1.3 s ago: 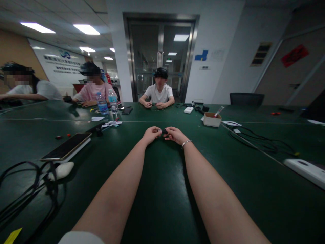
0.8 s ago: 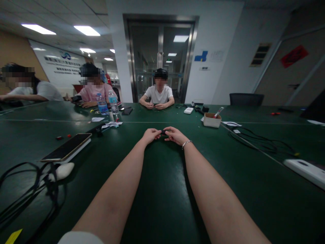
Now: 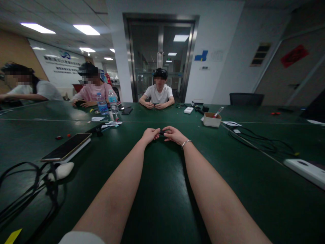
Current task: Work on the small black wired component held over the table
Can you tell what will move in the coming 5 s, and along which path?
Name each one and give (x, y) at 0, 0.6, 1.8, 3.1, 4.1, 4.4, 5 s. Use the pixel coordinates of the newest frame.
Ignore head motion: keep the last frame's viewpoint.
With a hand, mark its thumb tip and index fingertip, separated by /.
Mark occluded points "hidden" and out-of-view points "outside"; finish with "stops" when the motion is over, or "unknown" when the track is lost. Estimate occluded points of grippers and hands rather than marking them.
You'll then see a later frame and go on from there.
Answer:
right hand: (163, 134)/(163, 130) (164, 134)/(163, 130) (165, 132)/(164, 130) (165, 132)/(164, 130) (165, 131)/(164, 130) (165, 131)/(164, 130) (166, 128)/(166, 131)

